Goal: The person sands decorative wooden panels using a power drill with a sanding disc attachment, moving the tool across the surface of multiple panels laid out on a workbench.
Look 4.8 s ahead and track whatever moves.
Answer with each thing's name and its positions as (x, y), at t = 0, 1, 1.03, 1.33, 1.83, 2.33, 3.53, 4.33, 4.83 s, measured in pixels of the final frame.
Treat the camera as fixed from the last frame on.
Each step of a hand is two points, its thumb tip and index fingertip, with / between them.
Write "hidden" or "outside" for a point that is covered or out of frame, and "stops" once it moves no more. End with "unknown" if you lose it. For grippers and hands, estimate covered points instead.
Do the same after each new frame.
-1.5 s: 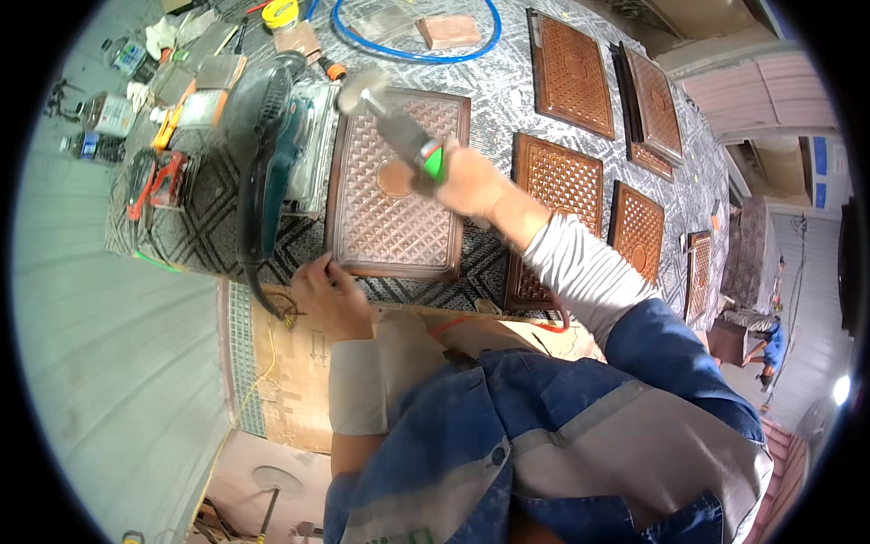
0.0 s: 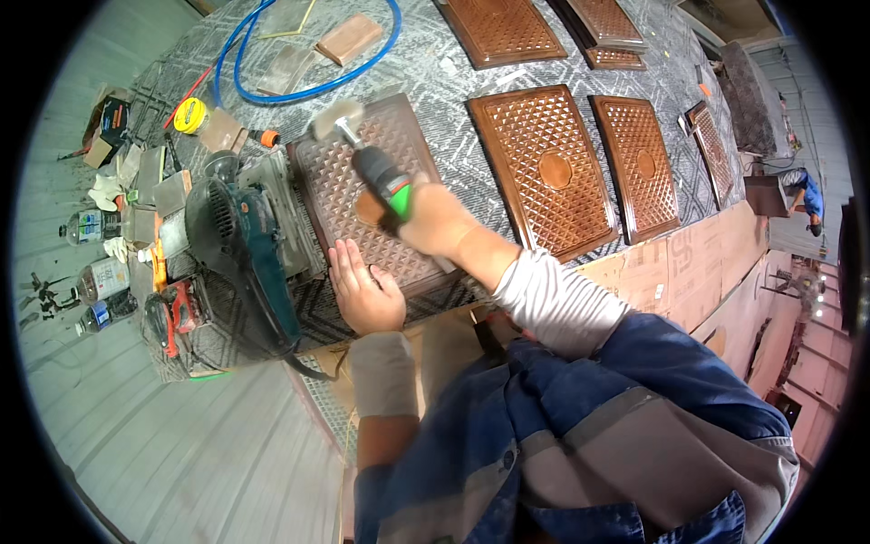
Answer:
green and black power drill with sanding wheel: (381, 174) (466, 148) (474, 144) (478, 145) (474, 153) (456, 185) (374, 184) (369, 200) (388, 177)
left hand: (372, 269)/(349, 240) (364, 271)/(348, 240) (361, 272)/(346, 240) (374, 271)/(351, 251) (378, 284)/(350, 264) (377, 281)/(355, 262) (339, 294)/(334, 289) stops
right hand: (413, 220)/(423, 190) (501, 193)/(499, 162) (511, 191)/(509, 158) (513, 176)/(510, 152) (537, 164)/(511, 148) (514, 200)/(495, 180) (408, 224)/(418, 194) (408, 238)/(410, 201) (418, 219)/(428, 185)

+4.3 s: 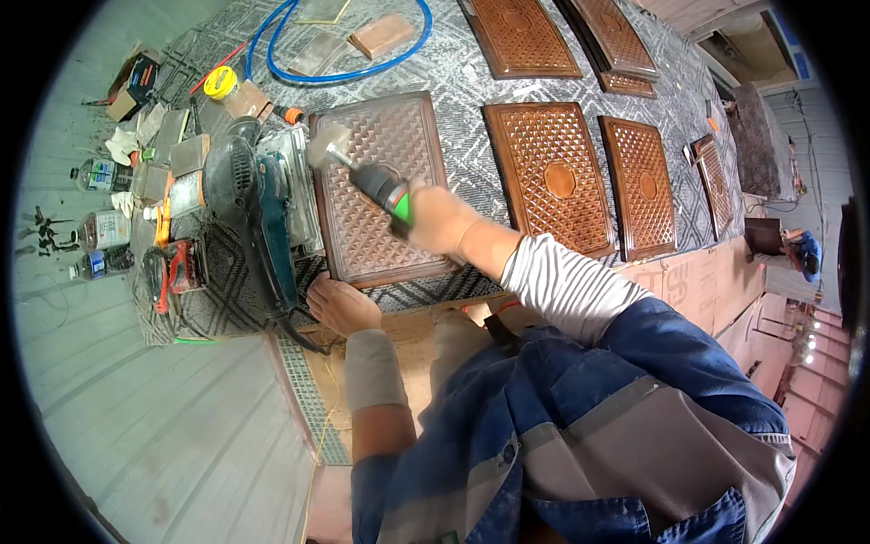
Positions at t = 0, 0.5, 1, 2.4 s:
green and black power drill with sanding wheel: (381, 186) (402, 167) (385, 172) (467, 186)
left hand: (334, 278)/(327, 272) (335, 281)/(327, 272) (336, 280)/(328, 272) (371, 245)/(327, 263)
right hand: (414, 227)/(420, 193) (426, 210)/(438, 180) (420, 216)/(426, 186) (474, 245)/(487, 214)

